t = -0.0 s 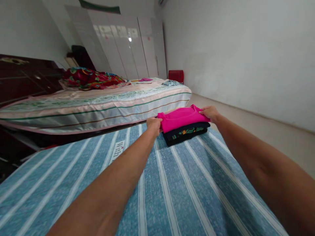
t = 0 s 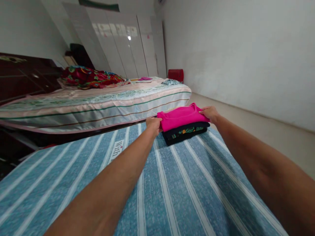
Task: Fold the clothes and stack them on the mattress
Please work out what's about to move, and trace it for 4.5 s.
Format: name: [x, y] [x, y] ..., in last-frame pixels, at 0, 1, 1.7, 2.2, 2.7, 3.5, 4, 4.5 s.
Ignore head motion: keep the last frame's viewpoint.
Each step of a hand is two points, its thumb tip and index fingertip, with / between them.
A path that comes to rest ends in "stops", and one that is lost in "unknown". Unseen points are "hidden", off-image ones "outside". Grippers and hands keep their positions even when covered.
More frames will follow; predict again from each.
left hand: [165, 118]/[161, 117] [164, 121]/[163, 122] outside unknown
right hand: [199, 107]/[199, 109] [178, 116]/[182, 113] [173, 170]/[170, 161] outside outside outside outside outside

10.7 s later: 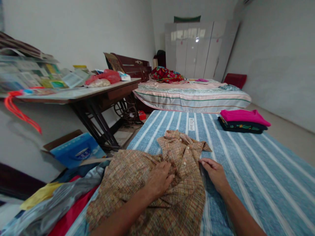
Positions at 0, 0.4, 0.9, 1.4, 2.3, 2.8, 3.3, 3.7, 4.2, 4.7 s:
brown plaid button shirt: [153, 190] [145, 190] [143, 189] [141, 190] [141, 189] [141, 188] [142, 185] [156, 186] [160, 178] [160, 177]
left hand: [172, 176]/[172, 168] [170, 178]/[171, 171] [169, 177]/[170, 173] [166, 175]/[168, 177] [166, 175]/[167, 178] [166, 176]/[167, 179] [166, 176]/[166, 181] [165, 157]/[166, 159] [172, 138]/[171, 134] [173, 139]/[172, 135]

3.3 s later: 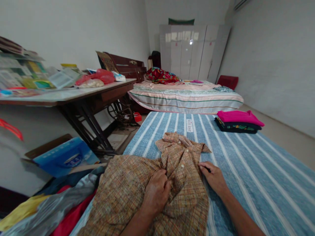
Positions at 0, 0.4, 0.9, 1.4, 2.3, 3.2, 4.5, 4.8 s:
brown plaid button shirt: [143, 193] [158, 194] [160, 183] [160, 183] hidden [160, 183] stops
left hand: [168, 181]/[168, 187] [167, 162]/[168, 164] [171, 140]/[170, 136] [172, 142]/[171, 138] unknown

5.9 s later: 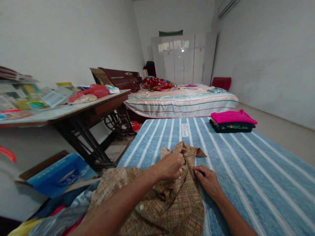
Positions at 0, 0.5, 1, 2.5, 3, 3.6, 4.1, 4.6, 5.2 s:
brown plaid button shirt: [154, 198] [145, 192] [146, 195] [148, 198] [149, 198] [149, 196] [151, 197] [151, 196] [166, 205]
left hand: [178, 170]/[179, 171] [189, 184]/[189, 186] [194, 193]/[193, 194] [212, 203]/[215, 203] [202, 182]/[195, 186] [200, 164]/[195, 163] [205, 171]/[199, 169] [203, 171]/[200, 168] [201, 171]/[203, 171]
right hand: [196, 171]/[191, 172] [195, 171]/[192, 172] [195, 171]/[192, 172] [201, 167]/[203, 172] [204, 168]/[203, 168] [201, 171]/[202, 174] [203, 163]/[204, 170] unknown

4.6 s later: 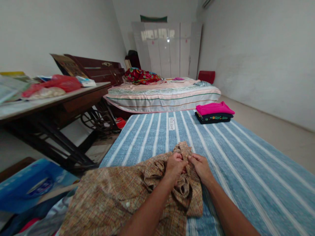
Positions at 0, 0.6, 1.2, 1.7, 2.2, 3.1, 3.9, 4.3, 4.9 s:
brown plaid button shirt: [136, 194] [151, 200] [151, 192] [155, 192] [158, 190] [144, 179] [147, 189] [137, 148] [126, 164]
left hand: [187, 162]/[184, 159] [185, 162]/[187, 162] [166, 155]/[167, 156] [167, 162]/[168, 166] [179, 169]/[177, 171] [151, 119]/[147, 124] [153, 148]/[151, 153] [121, 96]/[126, 96] [120, 154]/[123, 154]

